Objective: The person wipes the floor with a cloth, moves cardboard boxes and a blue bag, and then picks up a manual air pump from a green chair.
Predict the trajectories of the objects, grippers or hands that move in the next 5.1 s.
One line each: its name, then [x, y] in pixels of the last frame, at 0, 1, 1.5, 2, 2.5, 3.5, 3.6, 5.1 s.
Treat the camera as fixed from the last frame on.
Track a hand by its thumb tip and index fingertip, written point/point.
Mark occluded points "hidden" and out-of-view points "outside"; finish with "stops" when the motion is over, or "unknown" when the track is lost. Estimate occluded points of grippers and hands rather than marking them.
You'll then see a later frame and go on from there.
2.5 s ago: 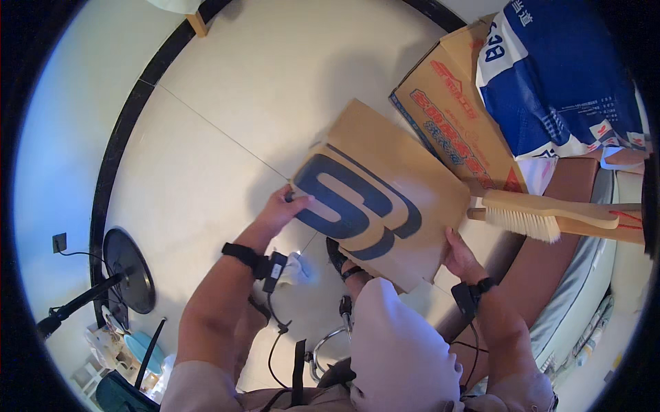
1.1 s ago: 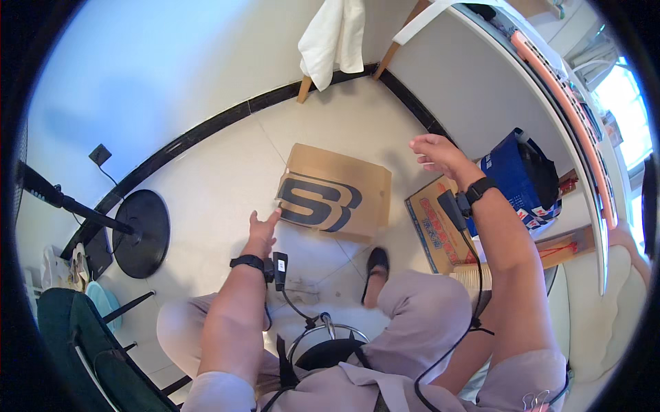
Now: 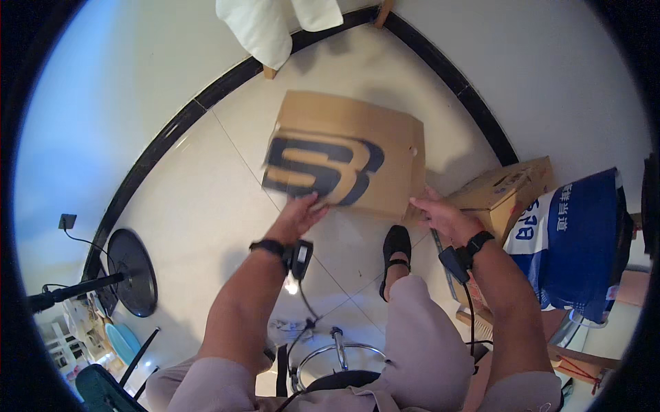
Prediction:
flattened brown shoebox with S logo: [346, 154] [356, 110] [367, 85] [396, 58] [396, 65] stops
left hand: [316, 194]/[307, 181] [281, 173]/[261, 155] [280, 178]/[263, 160] [283, 179]/[264, 160] unknown
right hand: [413, 197]/[418, 186] [353, 168]/[333, 136] [356, 115]/[334, 104] [373, 76]/[361, 61] [391, 91]/[375, 81] [433, 223]/[468, 117] [498, 279]/[552, 156] [500, 239]/[511, 233]

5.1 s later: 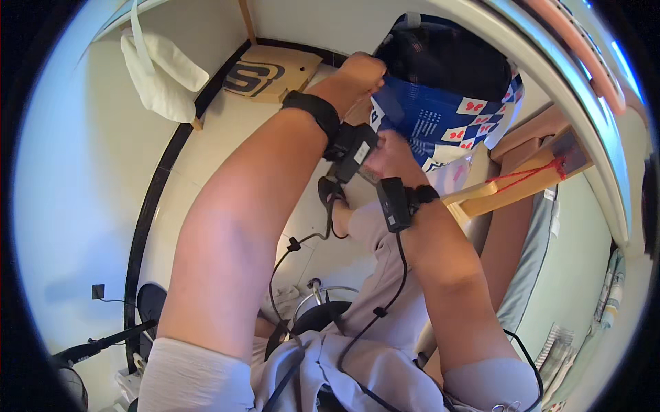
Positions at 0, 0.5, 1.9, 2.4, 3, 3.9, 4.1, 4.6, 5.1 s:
blue tote bag of clothes: [445, 93] [446, 97] [216, 234] [242, 184] [241, 167] [245, 76] [249, 73] [258, 79] [282, 51]
left hand: [376, 68]/[376, 73] [386, 89]/[392, 88] [155, 239]/[159, 226] [188, 185]/[193, 173] [218, 199]/[205, 195] [172, 53]/[179, 57] [212, 53]/[222, 53] [237, 72]/[235, 67] [249, 91]/[246, 83]
right hand: [360, 135]/[376, 127] [390, 122]/[375, 120] [279, 198]/[278, 200] [299, 155]/[303, 165] [293, 151]/[298, 151] [280, 16]/[277, 21] [271, 28]/[267, 34] [258, 26]/[257, 31] [295, 18]/[294, 24]

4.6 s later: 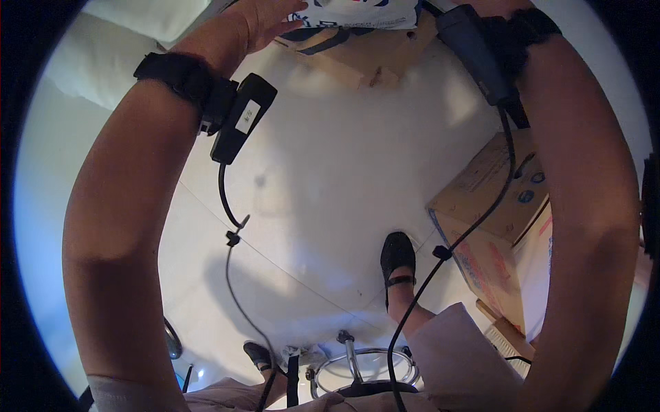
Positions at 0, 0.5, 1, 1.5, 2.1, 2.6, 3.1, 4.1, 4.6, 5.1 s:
blue tote bag of clothes: [356, 12] outside outside outside stops
grey-white cleaning cloth: [305, 355] [305, 355] [305, 355] [305, 355] [306, 316] [303, 332] [375, 117] [323, 339] [394, 164] [324, 345]
left hand: outside [341, 29]/[331, 10] [272, 176]/[253, 135] [266, 188]/[252, 153] [250, 274]/[220, 247] [248, 280]/[217, 250] [249, 285]/[216, 257] [246, 284]/[213, 256] [237, 275]/[209, 250] [273, 298]/[253, 276]
right hand: outside outside outside [457, 24]/[454, 36] [316, 322]/[304, 315] [321, 333]/[306, 332] [388, 122]/[390, 108] [338, 329]/[327, 328] [395, 173]/[394, 149] [340, 348]/[328, 342]

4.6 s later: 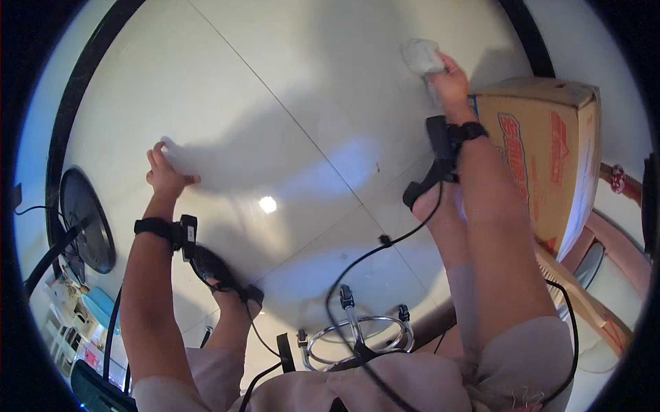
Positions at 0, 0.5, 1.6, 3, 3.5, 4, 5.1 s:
grey-white cleaning cloth: [423, 59] [296, 287] [419, 306] [457, 257] [376, 208] [379, 225] [379, 225]
large printed cardboard box: [536, 160] [536, 160] [536, 160] [536, 160] [536, 160] [543, 147] [537, 121]
left hand: [194, 177]/[163, 140] [235, 208]/[213, 174] outside [255, 213]/[242, 160] [256, 204]/[250, 147] [261, 209]/[253, 149] [547, 99]/[534, 33]
right hand: [420, 70]/[423, 47] [314, 283]/[299, 273] [422, 291]/[436, 255] [466, 261]/[462, 251] [373, 232]/[383, 212] [500, 194]/[490, 192] [514, 254]/[512, 246]

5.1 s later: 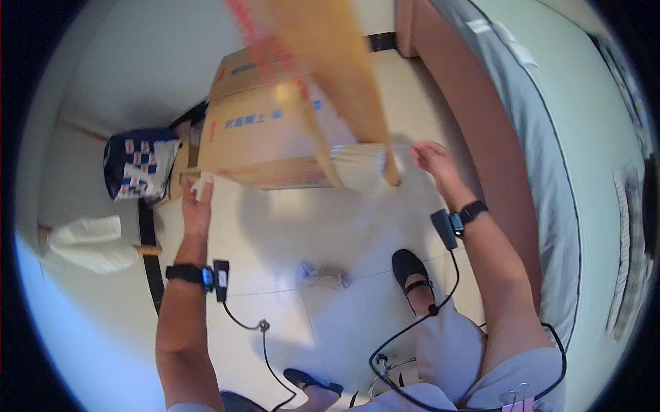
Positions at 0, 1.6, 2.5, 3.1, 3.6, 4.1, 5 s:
large printed cardboard box: [268, 124] [299, 99] [293, 91] [264, 113] [243, 112] [249, 118] [260, 100]
left hand: [209, 179]/[185, 175] [222, 178]/[233, 180] [211, 135]/[223, 132] [219, 135]/[224, 133] [228, 138]/[224, 131] [217, 124]/[223, 124] [217, 128]/[207, 138]
right hand: [418, 142]/[410, 143] [367, 129]/[363, 99] [354, 103]/[348, 85] [340, 239]/[342, 236] [293, 112]/[294, 119] [281, 108]/[281, 120] [333, 78]/[361, 72]

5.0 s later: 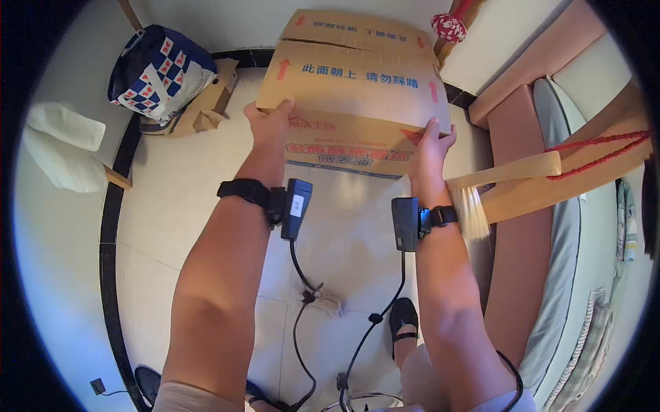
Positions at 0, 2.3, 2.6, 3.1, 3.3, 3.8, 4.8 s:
grey-white cleaning cloth: [322, 302] [339, 228] [295, 339] [311, 344] stops
wooden table leg: [562, 177] [562, 177] [562, 177] [562, 177] [562, 177] [563, 147] [551, 183]
left hand: [286, 92]/[262, 95] [219, 319]/[202, 313] [219, 318]/[202, 312] [238, 324]/[235, 313] [268, 324]/[268, 310] outside/[553, 384] unknown
right hand: [431, 117]/[449, 124] [343, 245]/[349, 224] [320, 341]/[303, 331] [376, 290]/[376, 282] [431, 267]/[428, 259] [570, 148]/[552, 109] [599, 140]/[553, 95]

